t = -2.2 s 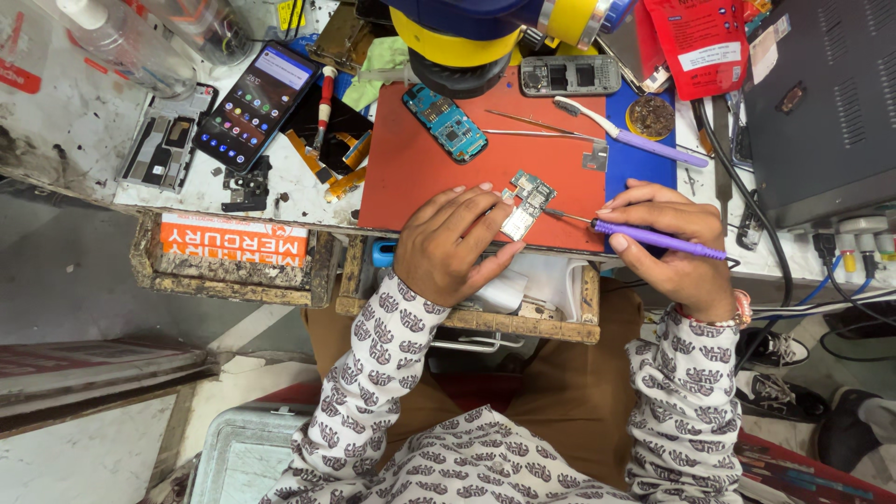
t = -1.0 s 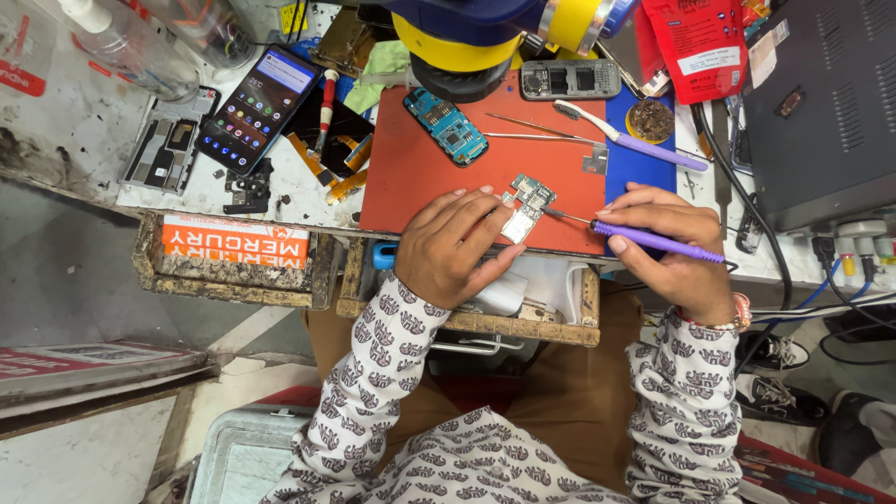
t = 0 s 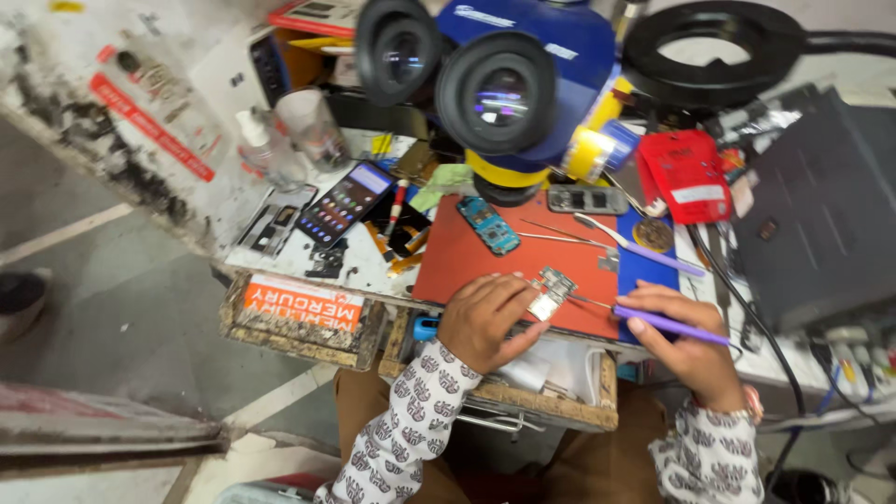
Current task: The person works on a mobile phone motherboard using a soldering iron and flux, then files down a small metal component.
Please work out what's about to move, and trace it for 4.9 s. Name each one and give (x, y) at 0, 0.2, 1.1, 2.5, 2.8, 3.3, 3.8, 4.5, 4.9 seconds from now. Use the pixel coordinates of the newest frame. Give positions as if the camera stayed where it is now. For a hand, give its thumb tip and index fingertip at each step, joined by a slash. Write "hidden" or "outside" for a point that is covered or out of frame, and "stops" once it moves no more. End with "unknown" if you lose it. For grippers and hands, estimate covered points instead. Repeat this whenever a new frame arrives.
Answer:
purple soldering iron: (659, 322) (665, 322) (689, 329) (684, 311) (685, 322) (679, 323) (683, 313) (681, 339) (682, 341)
left hand: (543, 325)/(532, 291) (544, 328)/(536, 293) (549, 344)/(547, 278) (505, 289)/(560, 251) (515, 295)/(559, 260) (527, 302)/(562, 265) (530, 298)/(562, 258) (559, 338)/(549, 262) (567, 338)/(583, 259)
right hand: (630, 319)/(622, 301) (638, 324)/(628, 306) (654, 322)/(645, 302) (655, 305)/(644, 288) (659, 319)/(648, 300) (661, 326)/(651, 307) (664, 313)/(657, 289) (654, 328)/(657, 316) (658, 330)/(665, 317)

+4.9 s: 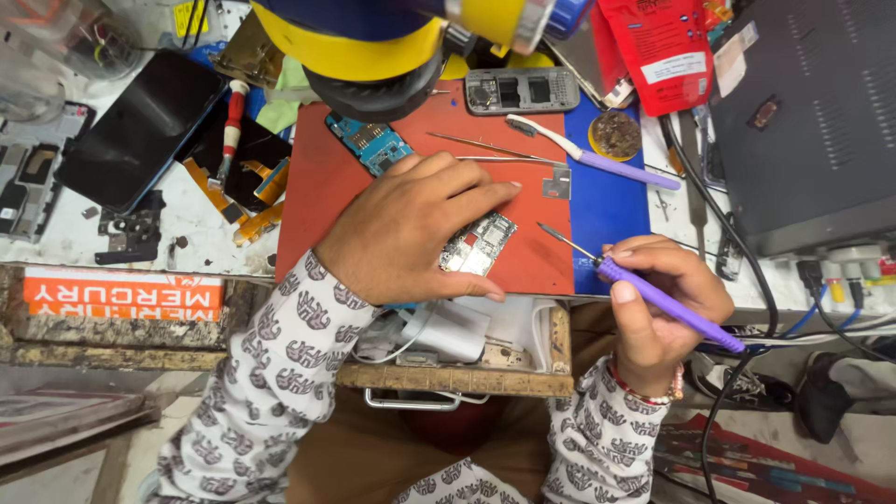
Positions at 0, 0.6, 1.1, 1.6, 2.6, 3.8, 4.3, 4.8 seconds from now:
purple soldering iron: (651, 293) (680, 277) (693, 267) (684, 279) (620, 259) (625, 254) (610, 258) (609, 260)
phone motherboard with silver shields: (477, 246) (480, 249) (499, 250) (469, 247) (491, 246) (514, 238) (487, 241) (487, 242)
left hand: (496, 304)/(512, 186) (485, 300)/(517, 177) (490, 298)/(542, 183) (465, 295)/(497, 188) (487, 288)/(525, 173) (504, 280)/(546, 168) (486, 279)/(514, 171) (486, 284)/(513, 171)
right hand: (619, 279)/(628, 257) (648, 273)/(642, 259) (678, 267)/(653, 246) (664, 288)/(640, 263) (607, 268)/(589, 240) (610, 263)/(592, 241) (593, 259)/(580, 234) (589, 262)/(579, 239)

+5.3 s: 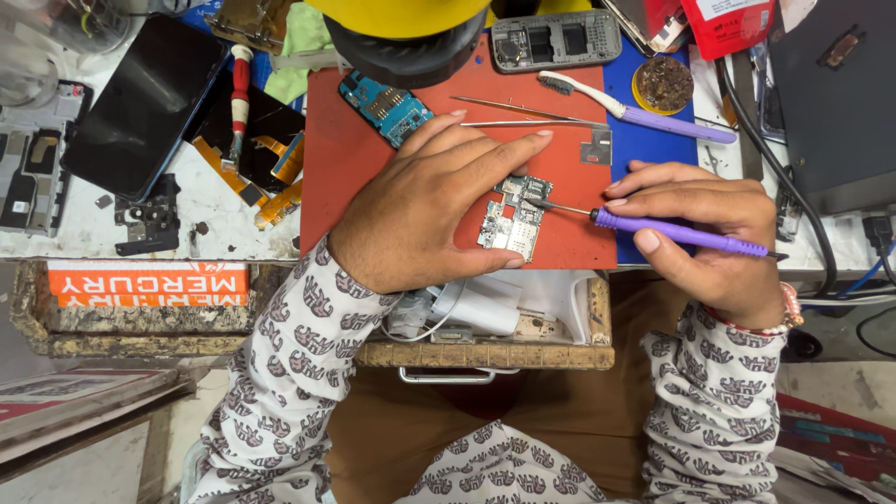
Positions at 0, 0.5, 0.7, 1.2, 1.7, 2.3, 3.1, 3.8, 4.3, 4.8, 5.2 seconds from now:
right hand: (634, 235)/(621, 205) (638, 238)/(626, 214) (637, 232)/(627, 207) (637, 223)/(628, 198) (637, 220)/(627, 196) (637, 221)/(627, 196) (639, 217)/(629, 194) (636, 232)/(625, 206) (628, 235)/(620, 206) (629, 227)/(624, 201) (629, 227)/(624, 201)

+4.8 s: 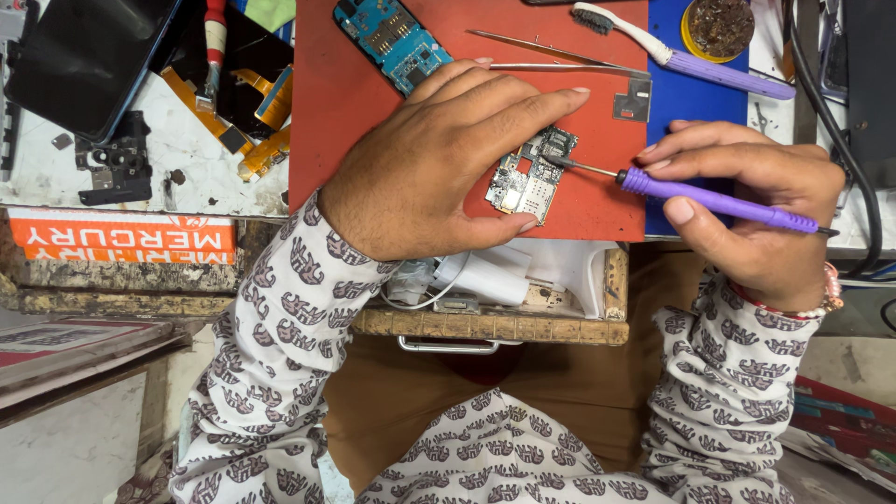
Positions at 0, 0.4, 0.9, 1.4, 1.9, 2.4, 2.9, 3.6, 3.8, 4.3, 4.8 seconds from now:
purple soldering iron: (690, 196) (688, 196) (693, 192) (705, 192) (720, 162) (783, 220) (791, 229) (771, 362) (700, 355) (704, 296) (734, 293)
flat metal file: (805, 92) (805, 92) (805, 92) (805, 92) (805, 92) (805, 92) (811, 100) (788, 199) (730, 203) (633, 189) (598, 186)
phone motherboard with silver shields: (531, 174) (530, 174) (529, 174) (528, 174) (530, 146) (519, 124) stops
right hand: (666, 195)/(662, 164) (666, 195)/(661, 164) (673, 187)/(666, 162) (682, 187)/(672, 165) (706, 163)/(684, 136) (739, 229)/(775, 192) (774, 243)/(787, 213) (758, 342)/(767, 341) (674, 362)/(684, 342) (705, 291)/(696, 258) (695, 296)/(696, 265)

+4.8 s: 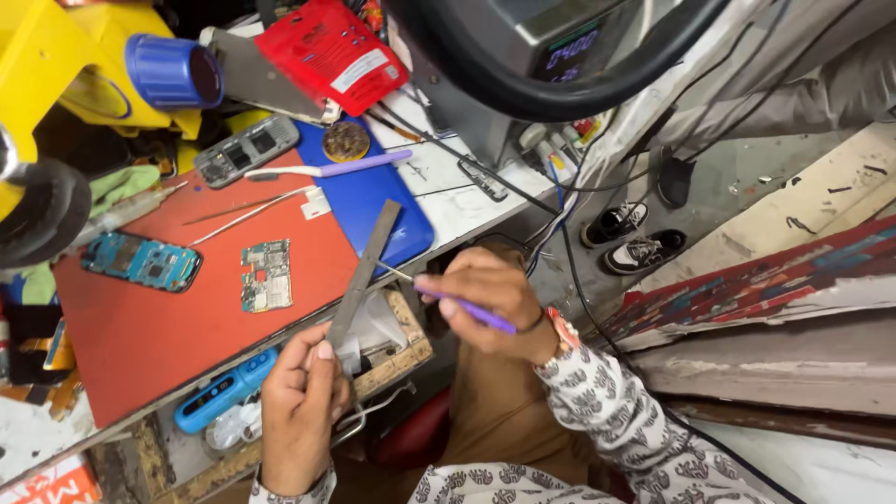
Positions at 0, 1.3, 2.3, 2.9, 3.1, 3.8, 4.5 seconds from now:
purple soldering iron: (455, 301) (431, 315) (421, 326) (421, 329) (420, 332) (420, 340) (418, 330)
flat metal file: (361, 277) (348, 288) stops
right hand: (438, 319)/(412, 302) (425, 330)/(416, 313) (416, 332)/(413, 307) (417, 329)/(418, 310) (415, 334)/(415, 311) (417, 349)/(403, 338) (413, 337)/(413, 312)

